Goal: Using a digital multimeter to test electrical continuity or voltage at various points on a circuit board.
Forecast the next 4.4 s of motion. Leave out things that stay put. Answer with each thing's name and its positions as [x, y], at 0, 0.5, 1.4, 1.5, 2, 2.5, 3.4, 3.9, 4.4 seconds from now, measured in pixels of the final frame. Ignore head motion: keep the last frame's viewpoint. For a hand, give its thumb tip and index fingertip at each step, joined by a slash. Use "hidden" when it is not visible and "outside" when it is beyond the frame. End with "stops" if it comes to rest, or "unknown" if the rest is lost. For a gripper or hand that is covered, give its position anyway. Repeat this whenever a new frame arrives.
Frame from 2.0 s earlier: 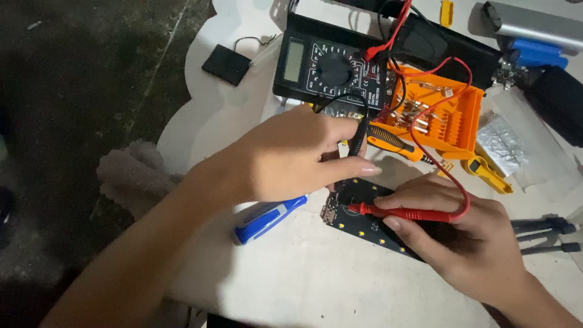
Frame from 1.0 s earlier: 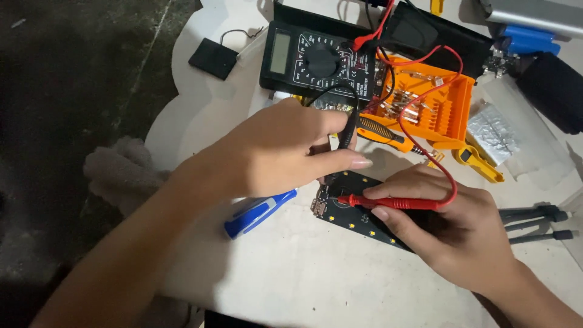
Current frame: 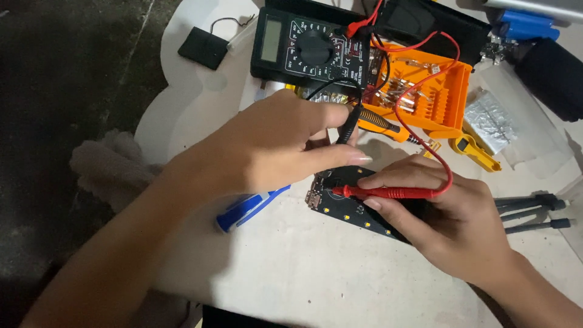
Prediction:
red multimeter probe: [386, 192] [406, 181] [511, 143] [503, 147] [485, 159] [480, 161] [478, 161] [473, 160] [473, 160]
black multimeter probe: [345, 133] [347, 133] [368, 164] [368, 134] [401, 158] [398, 153] [398, 156] [394, 156] [401, 161]
left hand: [360, 158]/[336, 152] [363, 161]/[326, 159] [403, 202]/[378, 174] [379, 153]/[359, 180] [416, 166]/[419, 172] [414, 152]/[412, 170] [412, 160]/[412, 170] [406, 161]/[407, 170] [417, 172]/[409, 182]
right hand: [372, 206]/[365, 182] [389, 193]/[379, 178] [482, 145]/[470, 155] [471, 144]/[462, 161] [459, 162]/[455, 175] [454, 159]/[443, 177] [453, 162]/[442, 183] [450, 160]/[437, 177] [450, 159]/[436, 177]

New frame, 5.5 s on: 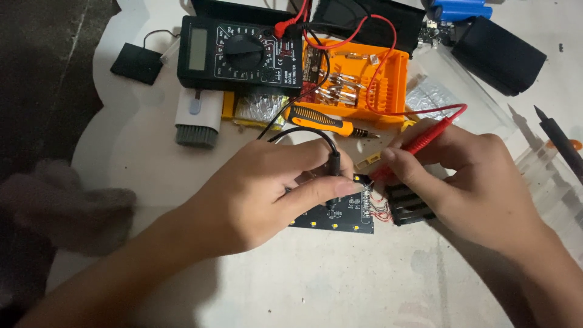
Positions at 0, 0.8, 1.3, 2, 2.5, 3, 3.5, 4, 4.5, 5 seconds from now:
red multimeter probe: [414, 148] [419, 158] [471, 143] [510, 156] [374, 183] [341, 193] [342, 193] [340, 192] [350, 189] [349, 187]
black multimeter probe: [333, 173] [321, 170] [284, 150] [267, 162] [270, 129] [280, 127] [292, 138] [292, 140] [294, 143] [296, 143]
left hand: [352, 192]/[341, 189] [320, 237]/[298, 195] [318, 182]/[279, 178] [272, 117]/[275, 160] [296, 136]/[283, 157] [301, 144]/[274, 143] [305, 156]/[277, 148] [307, 158]/[277, 148] [310, 165]/[283, 144] [310, 166]/[288, 140]
right hand: [388, 152]/[389, 172] [405, 233]/[413, 198] [431, 202]/[461, 192] [540, 115]/[454, 176] [348, 199]/[352, 185] [334, 205]/[322, 187] [333, 206]/[324, 188] [331, 206]/[320, 189] [337, 201]/[324, 190] [337, 199]/[324, 188]

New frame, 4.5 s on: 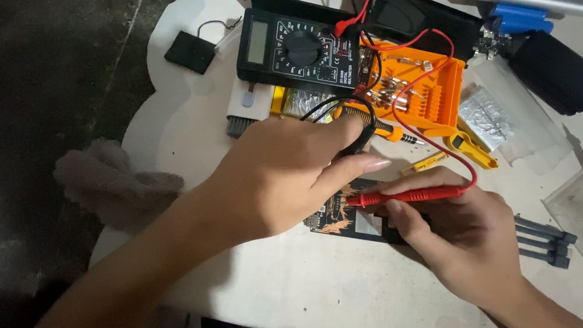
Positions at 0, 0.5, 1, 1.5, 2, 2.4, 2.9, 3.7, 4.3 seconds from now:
black multimeter probe: [358, 144] [358, 144] [360, 146] [362, 148] [363, 151] stops
left hand: [372, 167]/[346, 144] [372, 168]/[350, 140] [377, 173]/[354, 148] [378, 176]/[355, 147] [379, 178]/[355, 148] [376, 179]/[358, 150] [374, 176]/[360, 149] [377, 181]/[348, 164] [380, 183]/[352, 159]

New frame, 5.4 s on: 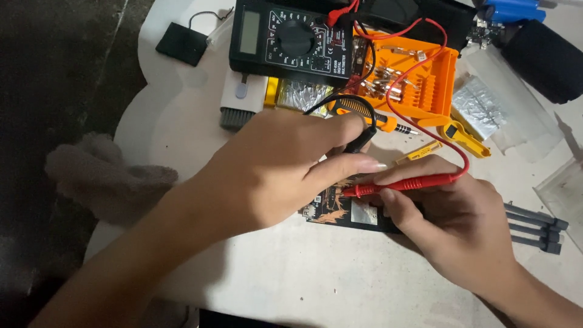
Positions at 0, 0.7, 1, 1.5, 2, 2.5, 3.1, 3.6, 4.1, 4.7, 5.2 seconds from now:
red multimeter probe: [400, 185] [398, 185] [394, 182] [388, 185] [388, 187] [391, 187] [387, 195] stops
black multimeter probe: [356, 144] [357, 143] [356, 143] [356, 142] [356, 144] [358, 146] [354, 151] [355, 153] [353, 152] stops
left hand: [372, 169]/[347, 149] [372, 168]/[346, 145] [373, 171]/[346, 144] [372, 170]/[343, 150] [373, 169]/[341, 151] [374, 173]/[340, 157] [368, 178]/[336, 166] [369, 181]/[338, 169] [366, 181]/[336, 172] [365, 178]/[328, 171] [367, 185]/[333, 183]
right hand: [389, 196]/[375, 181] [385, 195]/[374, 183] [382, 193]/[369, 183] [380, 196]/[370, 182] [377, 197]/[368, 183] [378, 198]/[369, 182] [369, 210]/[362, 197] [368, 212]/[363, 193] [369, 212]/[362, 195] [368, 211]/[363, 196] [375, 207]/[369, 189]

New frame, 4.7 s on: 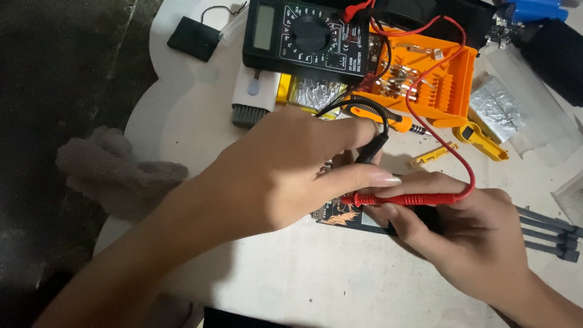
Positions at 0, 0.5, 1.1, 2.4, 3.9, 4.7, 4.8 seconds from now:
red multimeter probe: [402, 199] [402, 197] [400, 199] [400, 199] [396, 209] stops
black multimeter probe: [369, 151] [370, 156] [324, 157] [345, 158] stops
left hand: [384, 180]/[345, 172] [387, 188]/[351, 184] [346, 179]/[329, 192] [357, 181]/[340, 193] [358, 185]/[324, 200] [359, 186]/[331, 193] [358, 186]/[329, 198]

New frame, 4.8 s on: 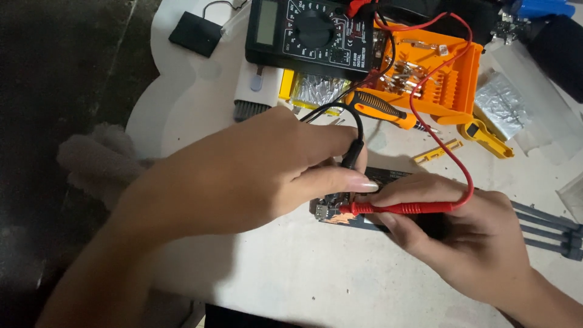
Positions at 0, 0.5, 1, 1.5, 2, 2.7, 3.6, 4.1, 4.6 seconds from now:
black multimeter probe: [350, 158] [352, 151] [370, 163] [369, 157] [365, 151] [374, 158] [373, 151] stops
left hand: [364, 185]/[334, 196] [367, 178]/[323, 188] [379, 192]/[353, 182] [377, 188]/[337, 179] [376, 179]/[330, 175] [379, 192]/[366, 164] [378, 183]/[357, 165] stops

